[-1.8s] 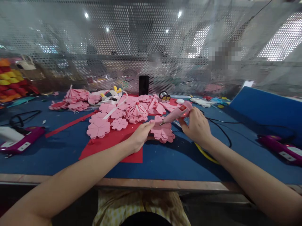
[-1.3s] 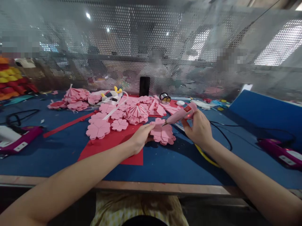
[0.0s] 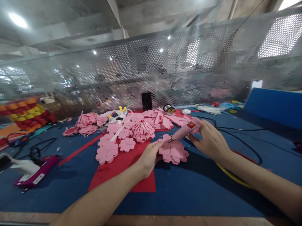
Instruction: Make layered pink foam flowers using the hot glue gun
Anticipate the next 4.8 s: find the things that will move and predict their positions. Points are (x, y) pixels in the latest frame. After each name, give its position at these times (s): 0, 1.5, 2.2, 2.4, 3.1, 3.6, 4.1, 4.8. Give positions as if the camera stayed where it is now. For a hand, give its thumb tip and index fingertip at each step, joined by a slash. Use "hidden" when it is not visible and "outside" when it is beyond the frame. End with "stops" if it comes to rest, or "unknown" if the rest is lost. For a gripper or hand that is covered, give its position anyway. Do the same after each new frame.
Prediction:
left hand: (166, 140)/(170, 145) (165, 141)/(170, 144) (165, 142)/(166, 148) (165, 142)/(166, 147) (165, 142)/(165, 148) (164, 141)/(166, 147) (164, 141)/(167, 146) (163, 141)/(166, 143)
right hand: (188, 133)/(190, 126) (194, 133)/(193, 132) (193, 133)/(193, 129) (194, 133)/(193, 132) (193, 133)/(193, 128) (193, 132)/(195, 129) (194, 133)/(193, 132) (194, 134)/(193, 132)

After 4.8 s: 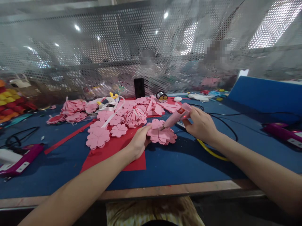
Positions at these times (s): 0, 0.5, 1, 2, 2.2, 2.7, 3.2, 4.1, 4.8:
pink hot glue gun: (178, 116) (178, 119) (177, 118) (178, 116) (180, 114) (181, 114) (187, 114) (183, 114) (186, 114)
pink foam flower layer: (159, 131) (159, 131) (161, 133) (162, 134) (162, 134) (159, 130) (157, 130) (163, 135) (163, 135)
left hand: (155, 125)/(157, 126) (155, 125)/(159, 128) (159, 125)/(163, 129) (159, 126)/(165, 130) (158, 125)/(164, 129) (154, 124)/(156, 126) (153, 124)/(156, 127) (173, 94)/(174, 93) unknown
right hand: (184, 118)/(183, 116) (179, 121)/(183, 118) (182, 119)/(183, 119) (185, 116)/(182, 113) (187, 115)/(185, 112) (188, 115)/(186, 113) (190, 113)/(187, 104) (188, 118)/(192, 117) (191, 116)/(194, 115)

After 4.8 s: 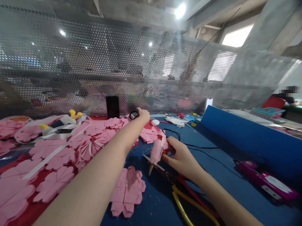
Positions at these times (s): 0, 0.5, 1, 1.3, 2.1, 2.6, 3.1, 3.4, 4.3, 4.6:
pink hot glue gun: (158, 149) (158, 148) (156, 162) (150, 186) (147, 208) (149, 208) (149, 209) (146, 214) (152, 205) (151, 156)
long translucent glue stick: hidden hidden (144, 110) (128, 123) (129, 132) (126, 132) (127, 136) (130, 136) (141, 126) (166, 115)
right hand: (164, 153)/(167, 152) (163, 152)/(167, 152) (163, 159)/(165, 158) (156, 174)/(158, 175) (151, 190)/(153, 190) (151, 191)/(154, 192) (152, 190)/(152, 189) (147, 195)/(150, 194) (150, 189)/(153, 190) (153, 161)/(159, 157)

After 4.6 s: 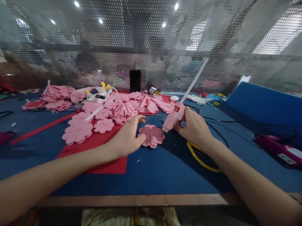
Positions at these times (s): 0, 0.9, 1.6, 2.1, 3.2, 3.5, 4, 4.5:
pink hot glue gun: (173, 118) (170, 118) (174, 114) (174, 113) (169, 119) (168, 121) (168, 122) (172, 116)
long translucent glue stick: (194, 82) (190, 86) (210, 80) (210, 79) (207, 78) (205, 78) (200, 77) (219, 77)
left hand: (144, 132)/(145, 118) (148, 147)/(144, 123) (149, 148)/(145, 121) (149, 149)/(148, 122) (150, 148)/(145, 121) (150, 146)/(144, 121) (148, 147)/(144, 123) (148, 148)/(145, 123)
right hand: (174, 122)/(180, 119) (177, 122)/(177, 123) (175, 120)/(180, 118) (180, 119)/(182, 119) (171, 125)/(175, 124) (174, 124)/(176, 126) (176, 123)/(175, 125) (173, 120)/(175, 115)

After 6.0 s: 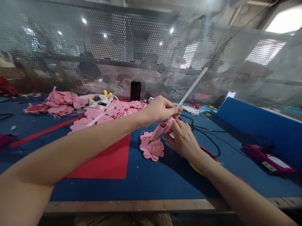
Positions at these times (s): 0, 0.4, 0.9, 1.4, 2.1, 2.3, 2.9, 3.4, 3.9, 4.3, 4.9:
pink hot glue gun: (163, 128) (162, 129) (162, 129) (162, 133) (168, 131) (176, 124) (183, 124) (183, 124) (182, 114) (179, 115) (178, 115)
pink foam flower layer: (152, 146) (152, 146) (152, 146) (151, 146) (152, 146) (152, 145) (153, 147) (153, 144) (158, 144) stops
long translucent glue stick: (193, 87) (194, 93) (187, 96) (188, 90) (206, 82) (225, 84) (200, 122) (200, 123) (201, 111) (199, 105) (198, 103)
left hand: (187, 110)/(179, 119) (157, 111)/(163, 112) (142, 140)/(142, 136) (139, 146)/(142, 137) (141, 147)/(143, 139) (143, 148)/(144, 140) (145, 145)/(144, 144) (144, 142)/(144, 142) (145, 128)/(143, 134) (142, 104)/(141, 102) (142, 108)/(142, 106)
right hand: (168, 131)/(169, 132) (166, 132)/(167, 133) (167, 131)/(167, 132) (169, 132)/(167, 133) (173, 129)/(171, 126) (179, 125)/(177, 119) (184, 128)/(189, 130) (185, 127)/(188, 130) (184, 120)/(189, 117) (182, 121)/(186, 117) (181, 121)/(185, 117)

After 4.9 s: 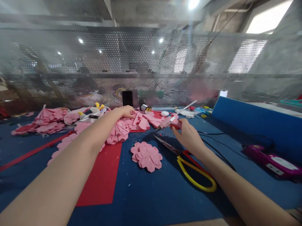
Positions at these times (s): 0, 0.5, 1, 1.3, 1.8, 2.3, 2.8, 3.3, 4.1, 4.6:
pink hot glue gun: (169, 121) (169, 121) (170, 121) (169, 122) (165, 124) (158, 134) (159, 131) (161, 129) (157, 137) (159, 131)
long translucent glue stick: (187, 107) (186, 107) (187, 108) (188, 107) (189, 96) (181, 94) (187, 96) (188, 94) (182, 96) (187, 95)
pink foam flower layer: hidden hidden (136, 113) (129, 89) (138, 151) (137, 156) (138, 158) (135, 155) (135, 153) (137, 156)
left hand: (134, 117)/(135, 114) (133, 118)/(134, 115) (137, 112)/(138, 108) (129, 89)/(128, 89) (130, 150)/(127, 155) (133, 154)/(126, 162) (132, 156)/(125, 163) (129, 155)/(119, 161) (129, 153)/(121, 160) (133, 155)/(124, 164)
right hand: (173, 127)/(176, 122) (172, 128)/(176, 122) (173, 127)/(176, 123) (173, 128)/(176, 126) (167, 131)/(172, 130) (165, 137)/(166, 140) (164, 136)/(167, 138) (163, 135)/(169, 138) (163, 138)/(165, 144) (166, 135)/(169, 142)

